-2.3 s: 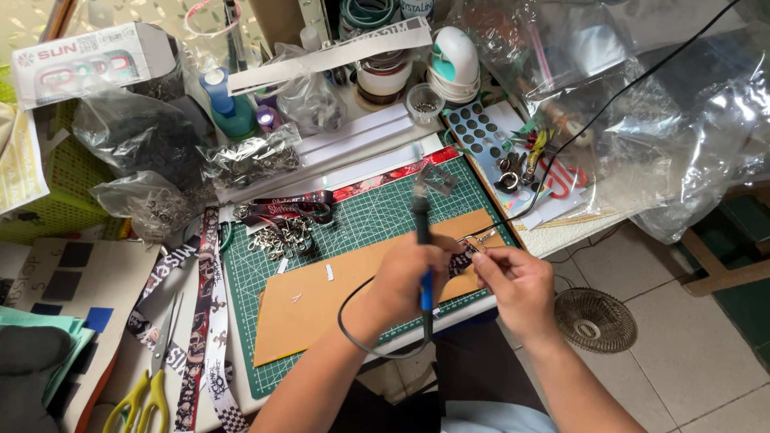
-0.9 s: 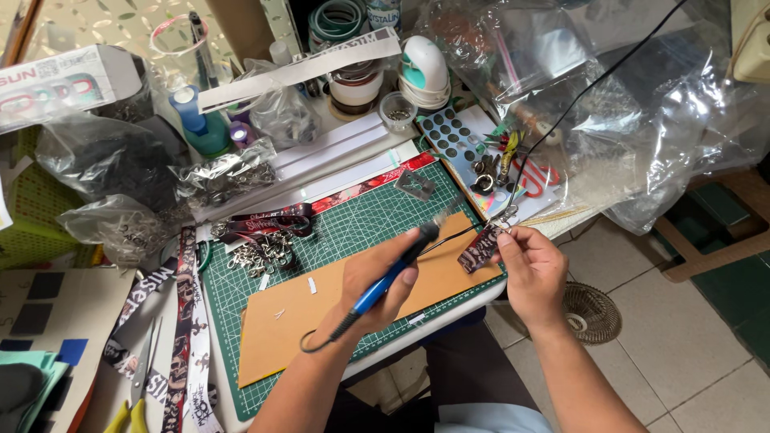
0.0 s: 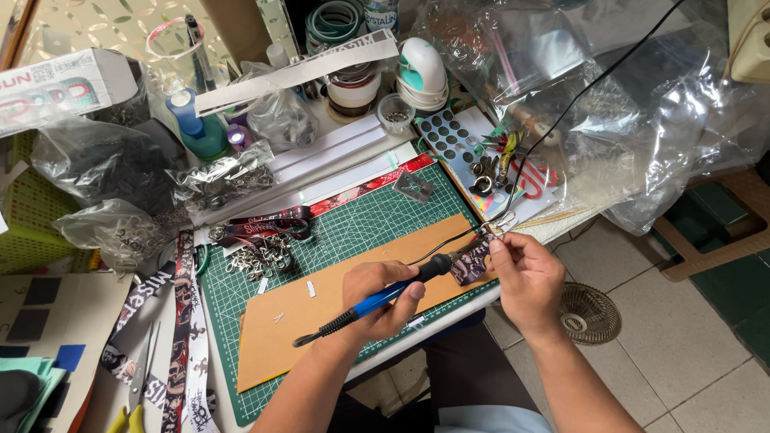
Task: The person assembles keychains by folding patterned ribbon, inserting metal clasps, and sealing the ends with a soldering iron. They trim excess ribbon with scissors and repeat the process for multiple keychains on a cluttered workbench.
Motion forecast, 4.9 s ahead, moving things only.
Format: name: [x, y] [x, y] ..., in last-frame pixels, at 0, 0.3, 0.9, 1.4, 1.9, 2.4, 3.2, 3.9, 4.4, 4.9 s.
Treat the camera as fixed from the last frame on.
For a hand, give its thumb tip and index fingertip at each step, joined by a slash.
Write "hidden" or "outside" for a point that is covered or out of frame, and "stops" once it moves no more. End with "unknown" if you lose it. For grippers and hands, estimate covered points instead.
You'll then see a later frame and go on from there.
blue soldering iron: [407, 284] [395, 283] [383, 249] [389, 247] [386, 250] [371, 257] [398, 286] [405, 288] [377, 243] [389, 247]
patterned ribbon keychain with metal clasp: [475, 256] [477, 255] [435, 275] [432, 280] [428, 282] [456, 242] [478, 244] [474, 243] [447, 269] [428, 264]
left hand: [422, 282]/[409, 275] [413, 279]/[410, 267] [426, 273]/[395, 257] [423, 265]/[404, 256] [429, 274]/[397, 257] [367, 276]/[377, 222] [413, 281]/[412, 263] [421, 283]/[421, 268] [417, 264]/[400, 255] [423, 266]/[402, 261]
right hand: [493, 244]/[492, 240] [496, 241]/[493, 237] [445, 277]/[440, 271] [451, 266]/[446, 261] [451, 274]/[448, 265] [489, 240]/[487, 233] [497, 238]/[496, 232] [490, 245]/[495, 239] [472, 265]/[465, 257] [436, 273]/[435, 270]

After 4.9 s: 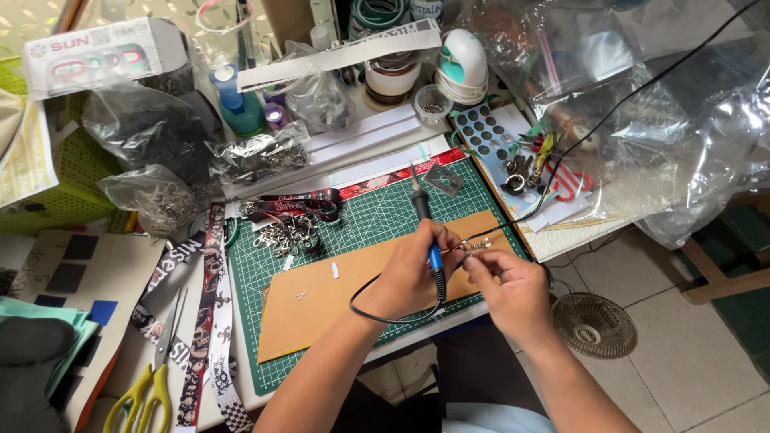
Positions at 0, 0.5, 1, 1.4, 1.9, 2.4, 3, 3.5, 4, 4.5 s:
blue soldering iron: [428, 231] [411, 231] [411, 227] [419, 247] [435, 273] [433, 275] [429, 237] [383, 174] [421, 159] [419, 164]
patterned ribbon keychain with metal clasp: [464, 253] [461, 249] [462, 257] [518, 240] [519, 236] [519, 235] [458, 271] [524, 310] [532, 321] [482, 304]
left hand: [460, 253]/[441, 246] [458, 257]/[426, 252] [439, 241]/[435, 235] [438, 258]/[440, 223] [453, 273]/[457, 254] [452, 274]/[458, 252] [463, 262]/[441, 255] [363, 155]/[399, 158] [439, 126]/[439, 154] [486, 295]/[484, 283]
right hand: [470, 263]/[468, 259] [480, 267]/[476, 253] [487, 256]/[480, 250] [537, 238]/[535, 232] [542, 234]/[540, 230] [538, 234]/[541, 228] [474, 268]/[477, 260] [557, 301]/[548, 291] [559, 313]/[551, 305] [502, 294]/[493, 285]

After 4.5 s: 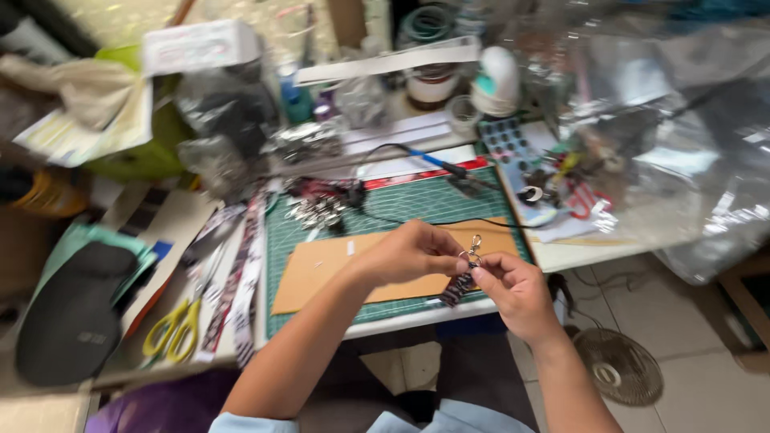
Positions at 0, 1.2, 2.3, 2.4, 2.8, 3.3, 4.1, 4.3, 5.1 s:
patterned ribbon keychain with metal clasp: [460, 281] [314, 273] [302, 217] stops
red and black patterned ribbon strip: [232, 283] [232, 283] [232, 283] [232, 283] [232, 283] [232, 283] [207, 255] [321, 282] [392, 248]
left hand: [459, 268]/[463, 262] [226, 264]/[229, 255] [232, 207]/[229, 209] [232, 207]/[229, 209] [225, 201]/[221, 202] [151, 292]/[152, 288] [179, 308]/[181, 305] [287, 328]/[295, 318] [285, 260]/[282, 253]
right hand: [479, 275]/[473, 267] [269, 305]/[274, 297] [292, 238]/[305, 233] [298, 223]/[312, 216] [297, 235]/[312, 215] [352, 285]/[356, 277] [353, 297]/[354, 291] [315, 322]/[289, 322] [485, 222]/[466, 219]

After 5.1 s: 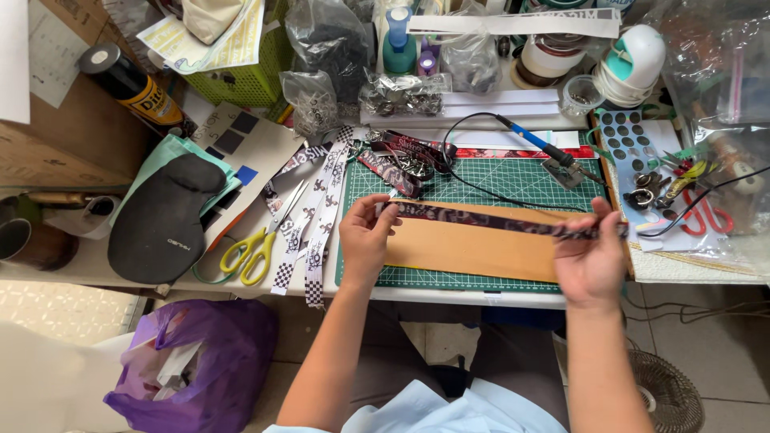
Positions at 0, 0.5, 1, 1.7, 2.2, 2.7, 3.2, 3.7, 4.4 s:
red and black patterned ribbon strip: [487, 221] [504, 184] [495, 208] [460, 226] [465, 238] [538, 222] [559, 225] [564, 233] [509, 236]
left hand: [394, 209]/[390, 201] [382, 201]/[379, 195] [409, 218]/[393, 210] [447, 245]/[433, 207] [440, 239]/[443, 233] [406, 228]/[407, 223] [431, 239]/[430, 229] [435, 248]/[445, 245] [464, 262]/[471, 252]
right hand: [621, 215]/[597, 206] [613, 218]/[582, 208] [619, 222]/[589, 217] [476, 257]/[471, 240] [483, 265]/[483, 255] [679, 246]/[668, 260] [700, 237]/[683, 237] [709, 233]/[707, 252] [555, 243]/[550, 230]

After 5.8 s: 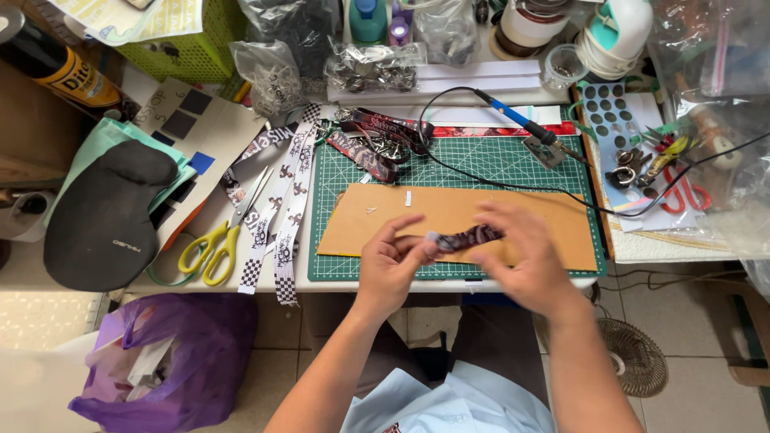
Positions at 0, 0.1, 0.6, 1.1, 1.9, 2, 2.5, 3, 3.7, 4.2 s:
red and black patterned ribbon strip: [466, 239] [460, 244] [451, 234] [440, 235] [482, 246] [483, 247] [498, 248] [470, 231] [423, 257] [453, 231]
yellow-handled scissors: [235, 220] [235, 220] [235, 220] [235, 220] [234, 222] [234, 222] [240, 229] [225, 234] [350, 223] [352, 207]
left hand: [429, 243]/[423, 217] [432, 250]/[428, 220] [422, 240]/[425, 225] [367, 247]/[359, 236] [223, 257]/[201, 241] [225, 257]/[204, 242] [216, 260]/[209, 246] [223, 271]/[217, 252] [397, 250]/[372, 233] [397, 224]/[371, 214]
right hand: [479, 254]/[485, 224] [457, 260]/[458, 235] [448, 241]/[445, 226] [443, 234]/[446, 238] [476, 212]/[460, 211] [481, 211]/[467, 217] [493, 209]/[480, 217] [472, 236]/[497, 185] [440, 259]/[430, 232] [496, 241]/[496, 224]

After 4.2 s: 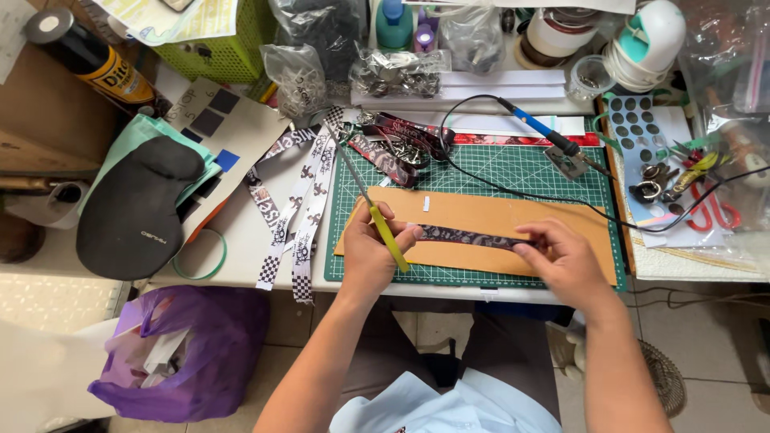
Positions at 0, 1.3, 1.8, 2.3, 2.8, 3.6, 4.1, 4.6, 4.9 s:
red and black patterned ribbon strip: [474, 238] [493, 252] [535, 265] [527, 266] [521, 274] [570, 281] [562, 284] [563, 282] [552, 283]
yellow-handled scissors: [373, 209] [386, 222] [458, 290] [428, 262] [414, 252] [483, 301] [487, 307] stops
left hand: [418, 229]/[393, 217] [435, 250]/[414, 233] [475, 328]/[455, 292] [479, 295]/[441, 270] [482, 273]/[442, 257] [473, 343]/[460, 304] [471, 353]/[466, 312] [473, 355]/[463, 324] [473, 356]/[461, 324]
right hand: [516, 250]/[517, 233] [485, 245]/[476, 241] [527, 256]/[522, 244] [519, 270]/[508, 253] [498, 275]/[490, 268] [548, 277]/[543, 266] [534, 282]/[526, 271] [534, 281]/[527, 270] [524, 287]/[517, 277]

